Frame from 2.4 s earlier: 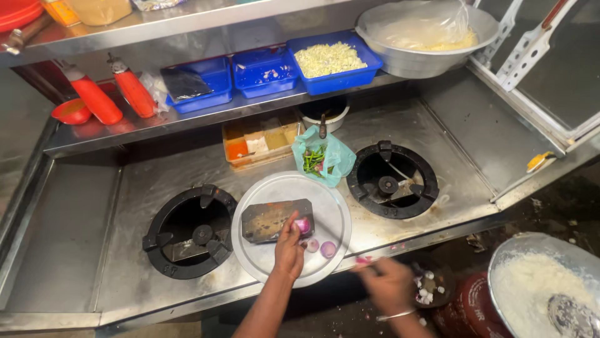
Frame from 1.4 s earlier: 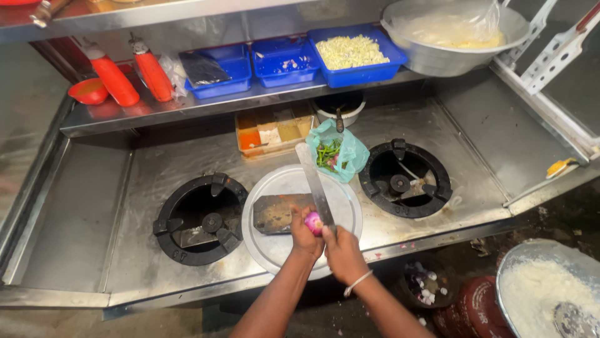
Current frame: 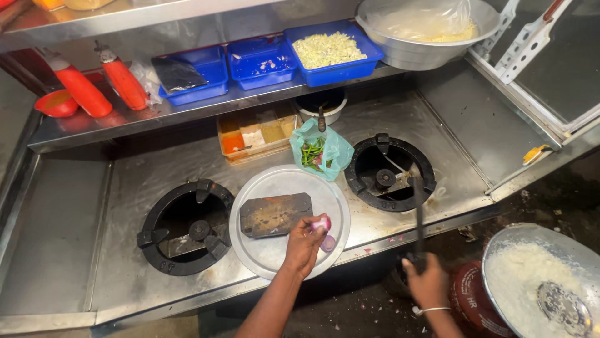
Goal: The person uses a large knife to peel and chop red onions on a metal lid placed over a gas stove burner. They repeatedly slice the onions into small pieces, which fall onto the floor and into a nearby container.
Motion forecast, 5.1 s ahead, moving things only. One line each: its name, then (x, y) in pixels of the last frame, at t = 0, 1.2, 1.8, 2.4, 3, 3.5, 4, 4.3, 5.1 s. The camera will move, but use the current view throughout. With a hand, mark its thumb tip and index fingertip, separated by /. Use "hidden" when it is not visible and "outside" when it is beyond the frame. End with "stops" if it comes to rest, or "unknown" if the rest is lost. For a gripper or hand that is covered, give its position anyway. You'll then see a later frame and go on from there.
large knife with dark handle: (419, 221) (335, 189) (301, 181) (301, 192) (302, 195) (308, 193) (312, 193) (319, 192) (359, 181)
small red onion: (321, 223) (318, 237) (295, 233) (297, 238) (298, 238) (300, 243) (308, 240) (321, 247) (319, 247)
left hand: (322, 229)/(318, 221) (316, 243)/(310, 234) (284, 234)/(287, 225) (281, 219)/(296, 232) (286, 217)/(295, 229) (291, 223)/(300, 237) (300, 220)/(305, 233) (316, 222)/(313, 237) (319, 239)/(326, 235)
right hand: (399, 259)/(412, 260) (325, 236)/(333, 224) (299, 234)/(305, 226) (293, 240)/(302, 239) (295, 245)/(306, 242) (301, 242)/(306, 242) (306, 242)/(309, 238) (323, 244)/(325, 241) (352, 238)/(355, 232)

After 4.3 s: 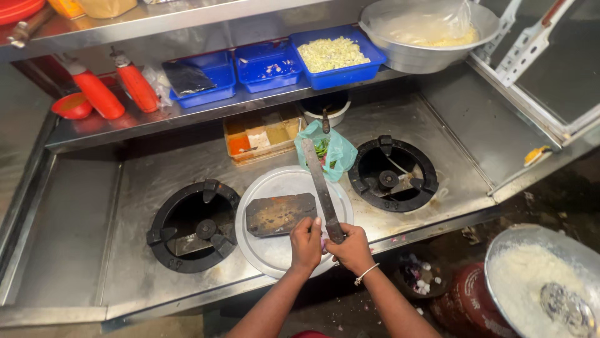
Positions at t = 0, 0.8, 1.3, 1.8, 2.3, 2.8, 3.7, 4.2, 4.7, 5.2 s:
large knife with dark handle: (321, 190) (360, 179) (435, 219) (279, 206) (275, 208) (295, 196) (460, 232) (361, 218) (352, 187) (351, 185)
small red onion: (322, 244) (322, 244) (291, 243) (288, 245) (289, 249) (289, 245) (289, 249) (288, 245) (287, 250) (287, 250)
left hand: (317, 219)/(315, 234) (321, 235)/(327, 232) (286, 225)/(297, 235) (274, 224)/(290, 241) (280, 230)/(286, 243) (280, 227)/(289, 239) (292, 255)/(286, 238) (294, 239)/(287, 231) (303, 177)/(300, 170) (331, 166)/(334, 162)
right hand: (325, 240)/(327, 238) (353, 235)/(356, 229) (425, 247)/(444, 238) (283, 250)/(288, 250) (282, 252)/(292, 255) (286, 247)/(290, 247) (435, 259)/(449, 262) (364, 252)/(369, 249) (343, 204)/(345, 210) (351, 213)/(352, 220)

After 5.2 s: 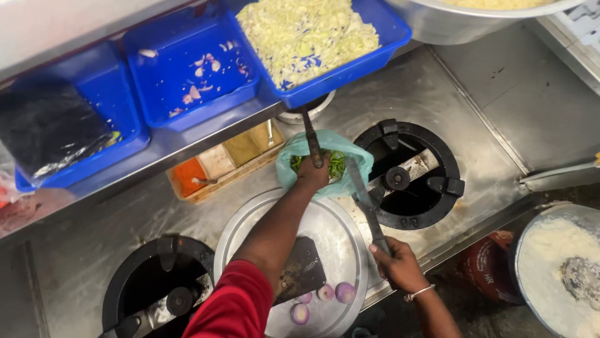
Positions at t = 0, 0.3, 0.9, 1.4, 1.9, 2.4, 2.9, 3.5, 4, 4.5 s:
large knife with dark handle: (365, 203) (378, 210) (345, 216) (328, 270) outside (431, 244) (299, 266) (282, 293) (371, 337) (462, 260)
small red onion: (303, 188) (305, 189) (343, 250) (372, 297) (382, 308) (321, 308) (304, 297) (306, 298) (334, 302) (331, 281)
left hand: (327, 165)/(328, 155) (305, 180)/(309, 179) (324, 234)/(336, 232) (352, 285)/(366, 276) (366, 300)/(368, 280) (309, 282)/(323, 287) (291, 271)/(300, 275) (287, 282)/(302, 276) (314, 283)/(324, 276) (320, 269)/(325, 257)
right hand: (372, 249)/(375, 255) (373, 249)/(369, 246) (367, 265)/(364, 280) (367, 301)/(373, 296) outside (427, 290)/(431, 282) (324, 316)/(331, 320) outside outside (452, 304)/(471, 296)

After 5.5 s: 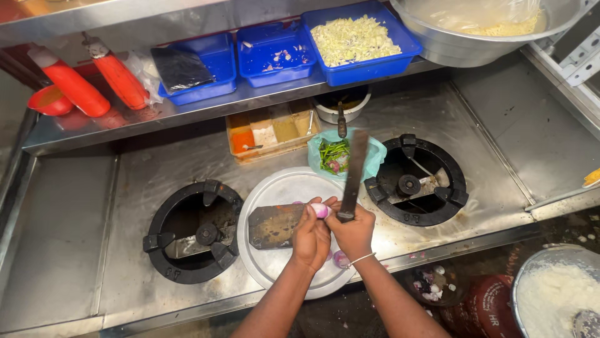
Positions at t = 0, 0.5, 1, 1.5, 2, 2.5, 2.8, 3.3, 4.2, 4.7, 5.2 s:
large knife with dark handle: (353, 178) (370, 182) (447, 204) (513, 247) (396, 189) (376, 181) (382, 177) (385, 166) (419, 205) (487, 265) (378, 202)
small red onion: (320, 210) (315, 218) (376, 223) (389, 246) (356, 242) (325, 239) stops
small red onion: (334, 166) (334, 166) (334, 166) (334, 166) (334, 166) (338, 165) (340, 164) (372, 197) (436, 240) (408, 240) (363, 237)
left hand: (309, 206)/(320, 199) (306, 202)/(319, 210) (371, 198)/(376, 215) (398, 250)/(397, 244) (349, 246)/(352, 238) (336, 170)/(335, 168) (337, 160)/(342, 162) (366, 186)/(373, 190) (421, 243)/(425, 232) (409, 251)/(401, 228) (353, 222)/(365, 227)
right hand: (329, 211)/(331, 208) (336, 223)/(338, 218) (397, 228)/(400, 224) (485, 277)/(490, 276) (396, 224)/(400, 220) (358, 206)/(362, 210) (370, 200)/(366, 204) (386, 194)/(379, 208) (436, 246)/(440, 252) (462, 291)/(473, 290) (383, 244)/(382, 249)

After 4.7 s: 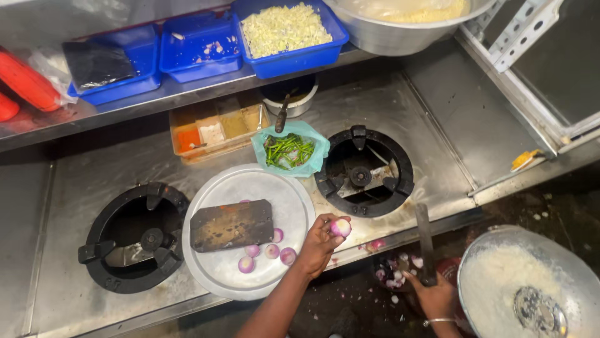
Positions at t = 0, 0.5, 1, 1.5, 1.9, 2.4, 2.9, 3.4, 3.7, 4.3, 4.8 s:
large knife with dark handle: (426, 244) (312, 192) (290, 190) (293, 206) (321, 200) (384, 260) (412, 223) (330, 228) (342, 176) (328, 166) (332, 174)
small red onion: (340, 227) (287, 229) (270, 232) (287, 233) (324, 239) (337, 226) (334, 217) (320, 210) (305, 207) (292, 210) (291, 222)
left hand: (344, 238)/(339, 216) (290, 214)/(303, 217) (275, 209)/(287, 221) (290, 213)/(303, 219) (323, 231)/(331, 221) (327, 222)/(332, 213) (326, 216)/(328, 209) (317, 214)/(321, 205) (307, 212)/(309, 203) (302, 221)/(301, 205) (300, 231)/(303, 214)
right hand: (403, 271)/(414, 269) (316, 234)/(317, 239) (298, 227)/(295, 244) (305, 247)/(305, 264) (328, 231)/(335, 243) (372, 269)/(387, 270) (400, 251)/(409, 256) (327, 238)/(333, 234) (325, 222)/(334, 212) (316, 216)/(319, 206) (315, 225)/(320, 218)

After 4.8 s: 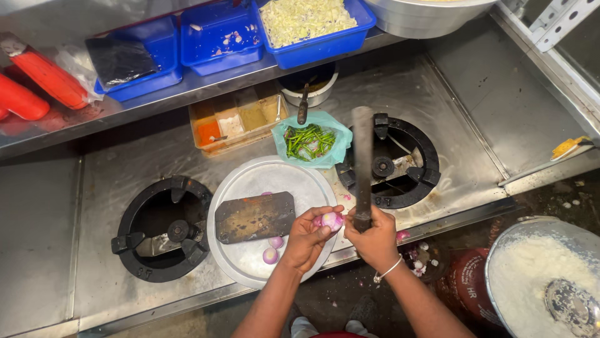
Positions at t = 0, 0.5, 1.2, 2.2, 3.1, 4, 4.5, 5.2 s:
large knife with dark handle: (363, 169) (360, 177) (388, 192) (426, 210) (354, 187) (364, 189) (461, 227) (397, 203)
small red onion: (331, 222) (335, 227) (348, 235) (361, 225) (341, 225) (335, 229) (391, 251) (386, 239)
left hand: (330, 228)/(332, 210) (333, 231)/(341, 216) (342, 236)/(352, 223) (347, 206)/(363, 215) (325, 203)/(343, 217) (328, 207)/(340, 218) (398, 260)/(404, 246) (393, 245)/(393, 235)
right hand: (345, 222)/(351, 215) (346, 228)/(352, 220) (358, 241)/(365, 232) (406, 253)/(419, 249) (348, 229)/(351, 224) (354, 233)/(356, 227) (437, 264)/(443, 265) (399, 245)/(402, 237)

